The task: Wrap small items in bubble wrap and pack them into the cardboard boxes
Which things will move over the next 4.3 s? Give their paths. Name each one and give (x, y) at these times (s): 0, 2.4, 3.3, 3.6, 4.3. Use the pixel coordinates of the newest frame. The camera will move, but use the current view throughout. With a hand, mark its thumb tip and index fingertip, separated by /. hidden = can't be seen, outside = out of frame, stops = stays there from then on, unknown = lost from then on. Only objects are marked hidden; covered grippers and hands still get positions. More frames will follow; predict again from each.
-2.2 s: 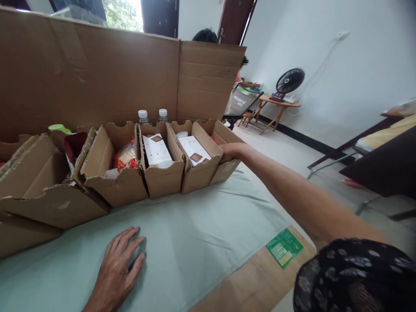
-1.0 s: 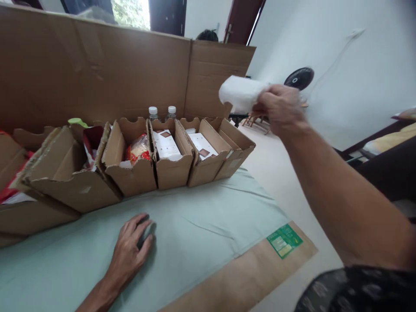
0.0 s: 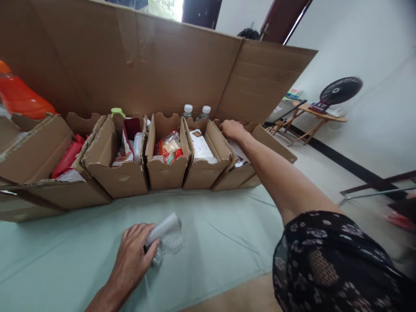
bunch of bubble wrap pieces: (165, 237) (148, 251) (161, 257) (161, 262) (160, 263)
left hand: (155, 238)/(157, 230) (132, 262)/(140, 250) (144, 274)/(154, 234) (144, 274)/(155, 244) (143, 272)/(154, 245)
right hand: (213, 132)/(217, 130) (217, 136)/(222, 141) unknown

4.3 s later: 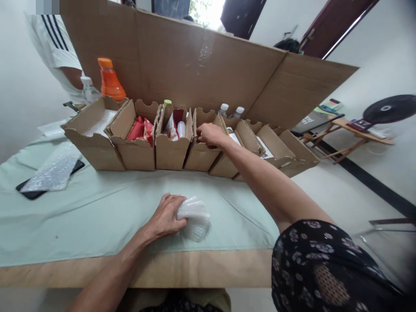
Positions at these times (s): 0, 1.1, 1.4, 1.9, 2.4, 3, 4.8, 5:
bunch of bubble wrap pieces: (194, 218) (190, 208) (188, 213) (165, 232) (159, 217) (108, 224) (64, 151) (64, 151)
small bubble wrap roll: (181, 129) (181, 129) (186, 97) hidden hidden hidden hidden hidden
large bubble wrap sheet: (102, 122) (102, 122) (102, 122) (102, 122) (102, 122) (102, 122) (105, 122) (113, 118)
left hand: (181, 220)/(189, 205) (180, 214)/(174, 178) (179, 212)/(180, 202) (148, 238)/(158, 218) (144, 229)/(150, 208) (91, 237)/(91, 218) (103, 115)/(107, 117) (117, 128)/(115, 128)

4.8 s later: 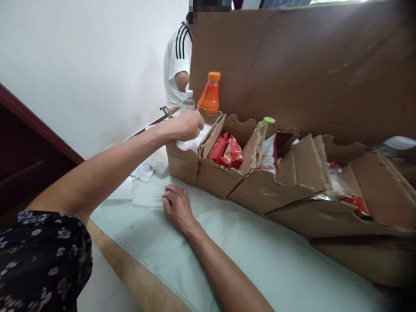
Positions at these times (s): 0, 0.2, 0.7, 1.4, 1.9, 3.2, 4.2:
large bubble wrap sheet: (194, 139) (198, 134) (167, 64) (138, 153) stops
rectangular bubble wrap strip: (124, 188) (124, 188) (124, 188) (118, 189) (108, 179) hidden hidden
left hand: (195, 133)/(197, 135) (199, 145)/(198, 144) (158, 86)/(158, 86) (114, 197)/(112, 186) (103, 181)/(100, 168) (142, 238)/(146, 213) outside/(260, 281)
right hand: (164, 199)/(160, 199) (163, 200)/(160, 200) (164, 199)/(159, 199) (164, 197)/(159, 198) (165, 196)/(159, 198) outside unknown

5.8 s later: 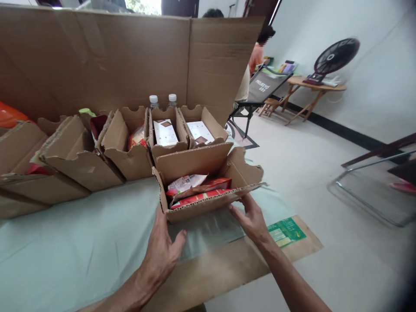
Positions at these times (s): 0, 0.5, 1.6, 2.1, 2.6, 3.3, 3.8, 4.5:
cardboard box with red and pink snack packets: (205, 185) (210, 173) (202, 169) stops
rectangular bubble wrap strip: hidden hidden outside outside outside (102, 243) (119, 236) (122, 253)
left hand: (181, 225)/(172, 195) (182, 218)/(173, 195) outside/(162, 305) outside outside (54, 264)/(60, 239) (86, 268)/(93, 248) (88, 273)/(74, 240)

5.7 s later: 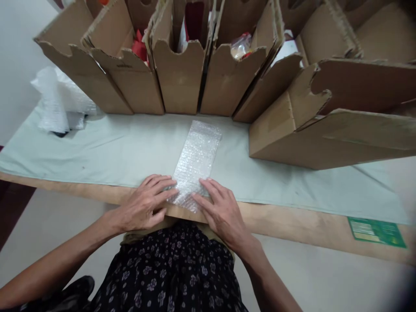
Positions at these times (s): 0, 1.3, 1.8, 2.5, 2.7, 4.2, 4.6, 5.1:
rectangular bubble wrap strip: (196, 165) (189, 172) (189, 179) (182, 184) (195, 201) hidden hidden hidden
left hand: (163, 205)/(181, 193) (177, 189)/(183, 178) (179, 188)/(183, 176) (178, 185)/(169, 159) (193, 197)/(187, 162) (217, 171)/(226, 164) (218, 169)/(225, 164) (235, 172)/(235, 143)
right hand: (205, 202)/(190, 195) (200, 191)/(194, 184) (199, 189)/(193, 183) (197, 193)/(194, 181) (203, 208)/(205, 180) (361, 131)/(355, 138) outside (356, 218)/(387, 204)

